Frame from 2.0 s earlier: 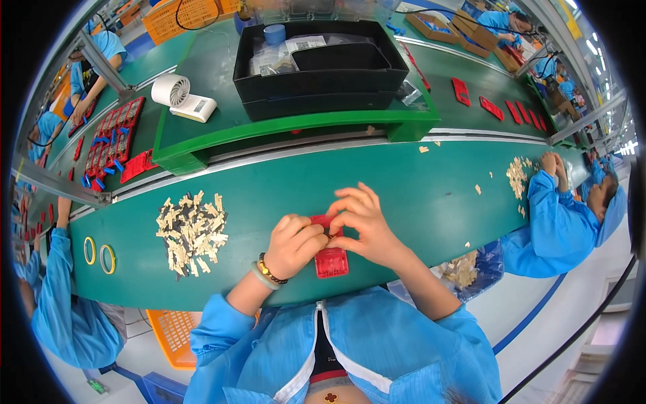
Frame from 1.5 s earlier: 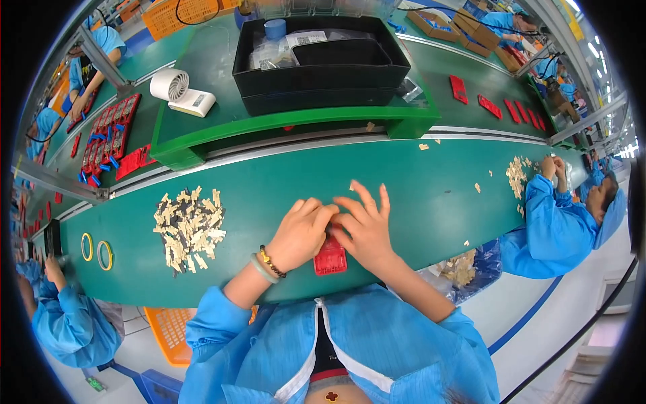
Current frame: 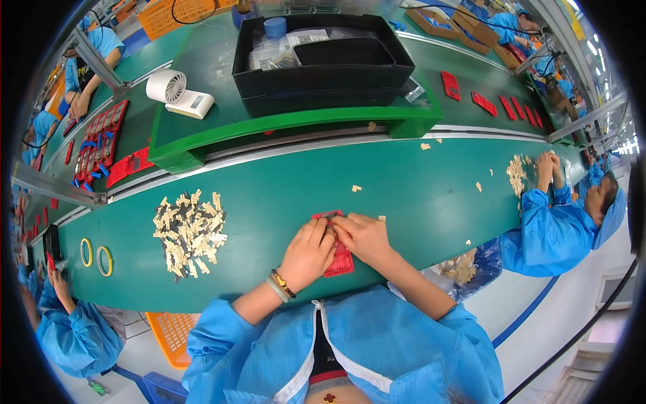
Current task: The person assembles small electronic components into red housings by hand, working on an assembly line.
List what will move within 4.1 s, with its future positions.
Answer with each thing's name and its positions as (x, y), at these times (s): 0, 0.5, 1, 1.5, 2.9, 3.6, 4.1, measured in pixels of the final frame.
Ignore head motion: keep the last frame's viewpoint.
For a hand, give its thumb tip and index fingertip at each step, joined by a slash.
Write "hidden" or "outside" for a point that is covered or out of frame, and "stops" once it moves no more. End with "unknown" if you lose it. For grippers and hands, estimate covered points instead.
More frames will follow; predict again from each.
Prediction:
red plastic housing: (333, 243) (334, 244) (323, 130) hidden hidden hidden hidden
small black adhesive component: hidden hidden hidden hidden (310, 215) (327, 215) (330, 231)
left hand: (333, 248)/(333, 227) (341, 240)/(335, 213) (193, 231)/(177, 217) (162, 237)/(162, 239) (304, 210)/(309, 212) (326, 223)/(326, 215) (328, 236)/(328, 229)
right hand: (338, 227)/(339, 219) (346, 275)/(345, 264) (338, 139)/(339, 122) (499, 134)/(506, 120) (317, 216)/(318, 207) (335, 215)/(331, 212) (333, 241)/(341, 229)

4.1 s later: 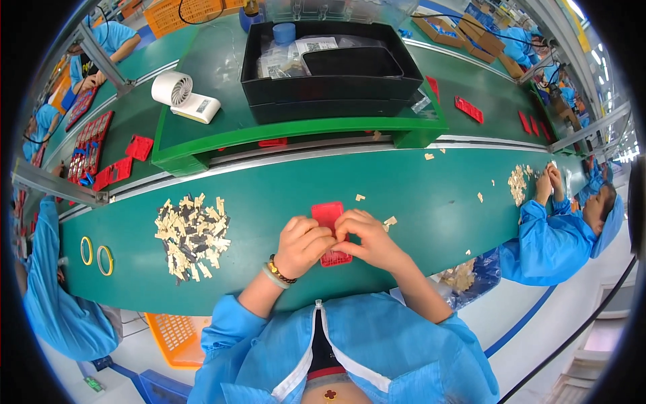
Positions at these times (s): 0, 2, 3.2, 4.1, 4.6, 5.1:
small black adhesive component: (334, 239) (330, 207) (328, 207) (329, 206) (336, 205) hidden
left hand: (331, 245)/(332, 237) (335, 239)/(330, 224) (332, 237)/(330, 222) (334, 237)/(331, 225) (342, 235)/(334, 216) (341, 219)/(335, 199)
right hand: (337, 249)/(344, 237) (333, 203)/(338, 205) (333, 204)/(337, 204) (333, 206)/(337, 201) (345, 212)/(347, 204) (344, 264)/(345, 253)

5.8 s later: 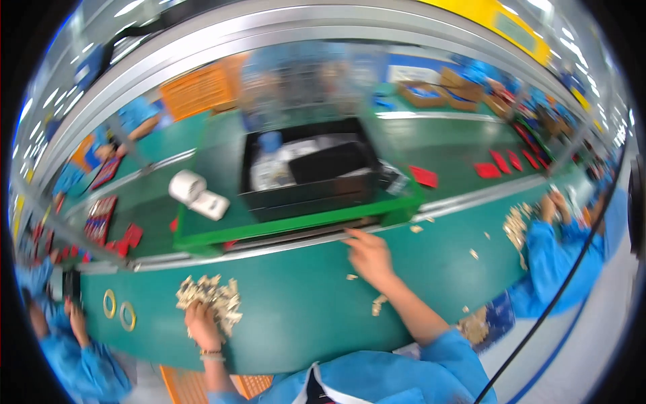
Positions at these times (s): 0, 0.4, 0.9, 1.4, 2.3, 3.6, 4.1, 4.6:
red plastic housing: (424, 177) (427, 178) (442, 207) (319, 312) (325, 315) (309, 287) (293, 241) (281, 242)
small black adhesive component: hidden hidden hidden (315, 284) (320, 300) hidden hidden hidden
left hand: (209, 311)/(204, 304) (213, 305)/(206, 298) (199, 297)/(198, 294) (307, 280)/(308, 280) (317, 305)/(315, 300) (294, 289)/(284, 275) (310, 296)/(299, 269) (322, 261)/(309, 235)
right hand: (355, 251)/(347, 240) (433, 194)/(429, 181) (446, 212)/(446, 203) (329, 332)/(322, 316) (350, 278)/(351, 277) (333, 317)/(329, 290) (392, 270)/(396, 243) (385, 269)/(384, 245)

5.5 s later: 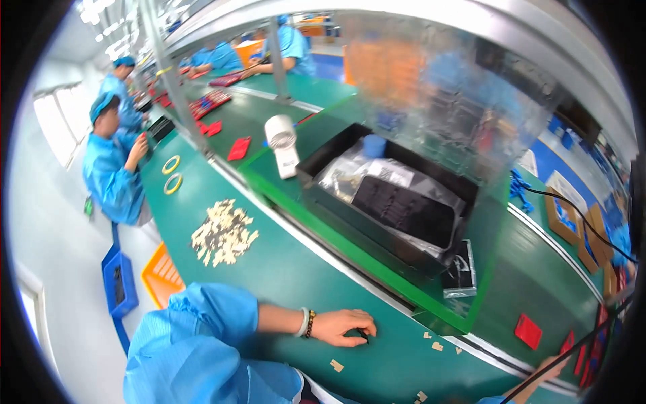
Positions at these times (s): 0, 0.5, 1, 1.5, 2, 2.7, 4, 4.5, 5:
red plastic housing: (567, 343) (551, 357) (226, 326) (190, 302) (265, 329) (269, 334) (239, 312) (246, 320) (283, 334)
small black adhesive component: (361, 333) (364, 334) (356, 319) (352, 329) (347, 339) (332, 327) (336, 332) (331, 333) hidden
left hand: (363, 343)/(372, 336) (362, 340)/(380, 332) (346, 315)/(370, 300) (266, 333)/(294, 310) (289, 353)/(310, 333) (299, 359)/(314, 338) (302, 358)/(316, 340) (301, 362)/(314, 342) (303, 352)/(318, 333)
right hand: (560, 359)/(570, 351) (545, 360)/(553, 351) (309, 375)/(307, 363) (282, 332)/(286, 328) (354, 345)/(353, 346) (337, 329)/(339, 332) (340, 332)/(342, 334) (334, 337)/(343, 330) (314, 360)/(328, 348)

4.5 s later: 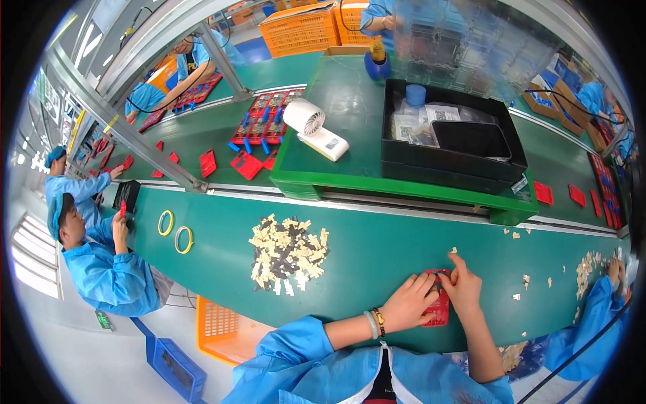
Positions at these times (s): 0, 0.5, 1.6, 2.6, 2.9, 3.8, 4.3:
red plastic housing: (543, 193) (543, 193) (543, 193) (531, 191) (536, 212) (539, 187) (545, 165)
small black adhesive component: hidden hidden hidden (291, 242) (320, 247) (400, 258) (415, 254)
left hand: (432, 314)/(434, 290) (432, 303)/(436, 279) (300, 260)/(284, 243) (286, 245)/(291, 242) (351, 248)/(355, 245) (398, 253)/(400, 250) (416, 254)/(412, 251)
right hand: (443, 275)/(448, 265) (446, 303)/(452, 284) (414, 231)/(423, 205) (525, 207)/(526, 190) (537, 226)/(540, 221) (536, 205)/(544, 195) (582, 219)/(590, 213)

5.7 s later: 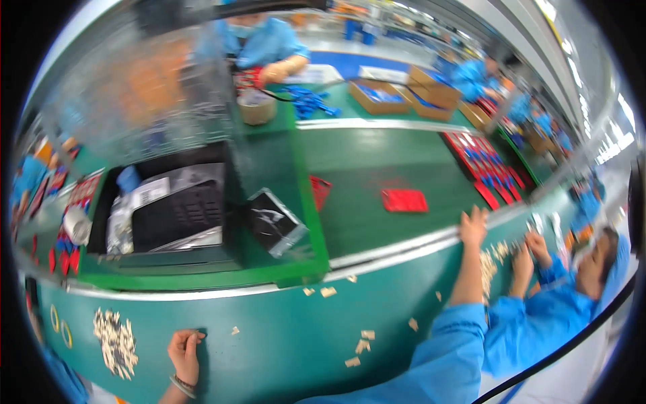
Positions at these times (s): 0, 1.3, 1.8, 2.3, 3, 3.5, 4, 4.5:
red plastic housing: (487, 196) (298, 357) (222, 387) stops
small black adhesive component: (201, 336) (208, 322) (212, 373) (219, 366) (217, 371) outside (222, 396) (227, 388)
left hand: (193, 335)/(194, 333) (208, 333)/(211, 322) (213, 373)/(217, 369) (219, 375)/(228, 366) (217, 375)/(225, 374) outside (217, 396)/(217, 395) (223, 386)/(221, 384)
right hand: (465, 215)/(476, 206) (304, 390)/(303, 387) (209, 376)/(202, 366) (221, 369)/(219, 365) (221, 380)/(215, 373) (271, 365)/(273, 361) (228, 400)/(229, 393) (239, 389)/(233, 380)

